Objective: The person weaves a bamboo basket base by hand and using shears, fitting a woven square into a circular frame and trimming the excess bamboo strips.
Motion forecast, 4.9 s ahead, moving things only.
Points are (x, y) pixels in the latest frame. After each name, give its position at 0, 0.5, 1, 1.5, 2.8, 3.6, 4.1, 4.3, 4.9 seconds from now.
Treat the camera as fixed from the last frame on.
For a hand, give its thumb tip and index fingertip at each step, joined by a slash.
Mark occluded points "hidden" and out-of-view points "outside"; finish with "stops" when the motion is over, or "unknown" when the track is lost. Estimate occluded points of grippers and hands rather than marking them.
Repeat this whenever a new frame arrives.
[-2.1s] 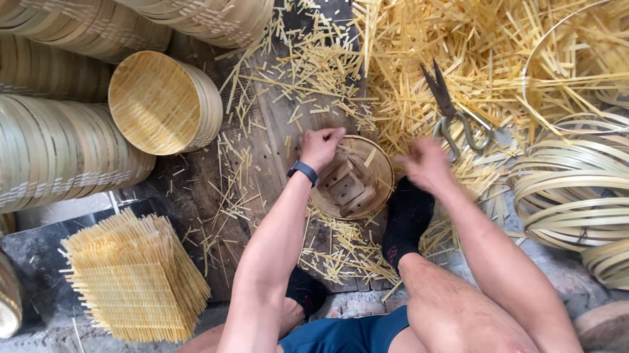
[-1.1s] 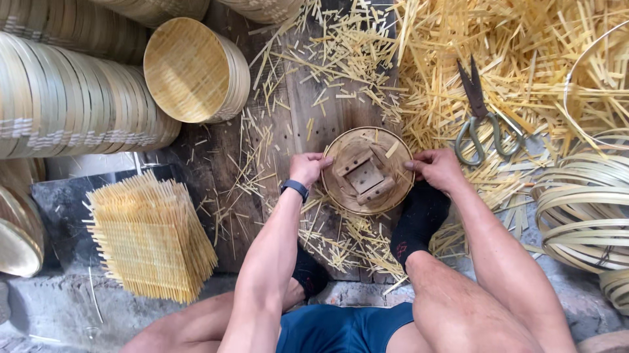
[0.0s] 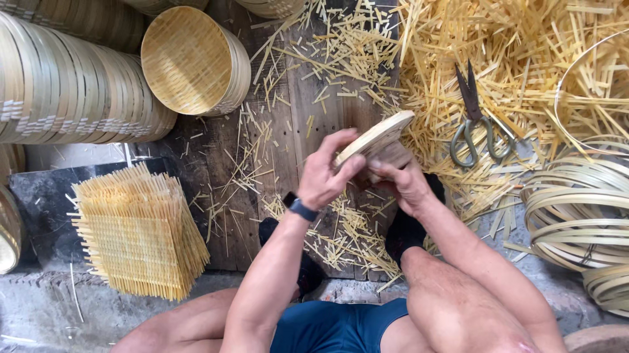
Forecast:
round woven bamboo tray: (374, 136) (337, 130) (328, 125) (188, 56) (181, 59) stops
round wooden mold: (385, 152) (381, 162) (436, 151) (427, 149) (366, 180) hidden hidden hidden hidden
square woven bamboo mat: (133, 240) (133, 240) (133, 240) (133, 240) (138, 251) (276, 122) (340, 140) stops
square woven bamboo mat: hidden hidden hidden hidden hidden (274, 135) (347, 140) stops
left hand: (360, 163)/(351, 140) (297, 118)/(305, 111) (302, 165)/(300, 141) (224, 119)/(229, 106) (180, 265)/(163, 269) (176, 189)/(159, 177) (290, 160)/(280, 158) (292, 166)/(280, 163) (308, 179)/(280, 167)
right hand: (374, 163)/(372, 147) (409, 172)/(395, 164) (464, 171)/(441, 149) (460, 167)/(442, 151) (443, 152)/(414, 146) (430, 149)/(422, 147) (418, 148)/(413, 144) (415, 149)/(412, 147) (415, 151)/(414, 151)

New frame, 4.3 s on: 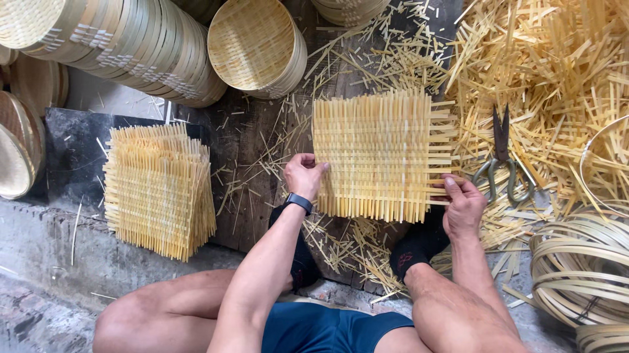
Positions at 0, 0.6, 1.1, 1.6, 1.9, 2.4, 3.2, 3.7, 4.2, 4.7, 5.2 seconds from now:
square woven bamboo mat: (375, 157) (375, 156) (365, 147) (96, 188) (173, 195) stops
square woven bamboo mat: (385, 157) (384, 156) (402, 149) (400, 149) (402, 150) (401, 149) (391, 149) (392, 148) (404, 164) stops
thin bamboo hoop: (609, 167) (609, 167) (609, 167) (609, 167) (609, 167) (609, 167) (609, 167) outside (613, 300) outside (445, 219)
left hand: (327, 165)/(314, 159) (337, 182)/(313, 163) (307, 178)/(302, 165) (113, 233)/(104, 223) (236, 199)/(223, 170) (351, 145)/(340, 135) (350, 157)/(342, 146) (360, 152)/(326, 126) (522, 205)/(537, 186) (440, 179)/(430, 232) (359, 150)/(377, 160)
right hand: (448, 179)/(444, 177) (447, 182)/(445, 181) (457, 184)/(454, 181) (452, 185)/(456, 175) (452, 180)/(460, 164) (437, 170)/(442, 157) (437, 160)/(446, 153) (595, 173)/(628, 176) (608, 245)/(598, 222) (452, 250)/(439, 241) (582, 178)/(531, 186)

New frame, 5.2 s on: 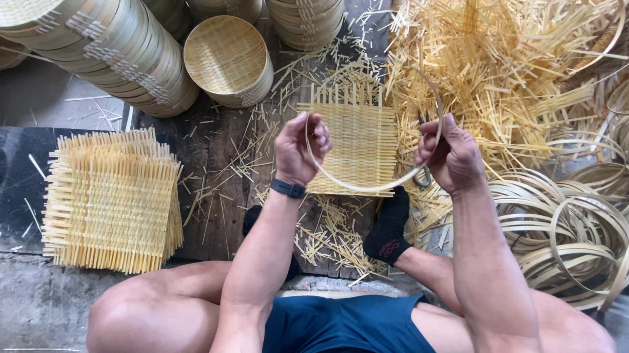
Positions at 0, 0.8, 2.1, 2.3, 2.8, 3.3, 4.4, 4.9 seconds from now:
square woven bamboo mat: (352, 145) (352, 145) (352, 145) (352, 145) (352, 145) (341, 108) (333, 115) (332, 118)
thin bamboo hoop: (374, 127) (353, 143) (326, 139) (327, 140) (329, 136) (338, 107) stops
left hand: (301, 112)/(316, 120) (294, 115)/(303, 132) (290, 144)/(283, 140) (292, 144)/(285, 139) (291, 143)/(286, 140) (330, 97)/(330, 92) (330, 90)/(319, 102) (313, 59)/(265, 33)
right hand: (450, 114)/(424, 129) (409, 119)/(406, 144) (366, 141)/(372, 135) (368, 140)/(375, 135) (365, 140)/(372, 135) (314, 162)/(309, 135) (352, 91)/(353, 110) (354, 96)/(352, 109)

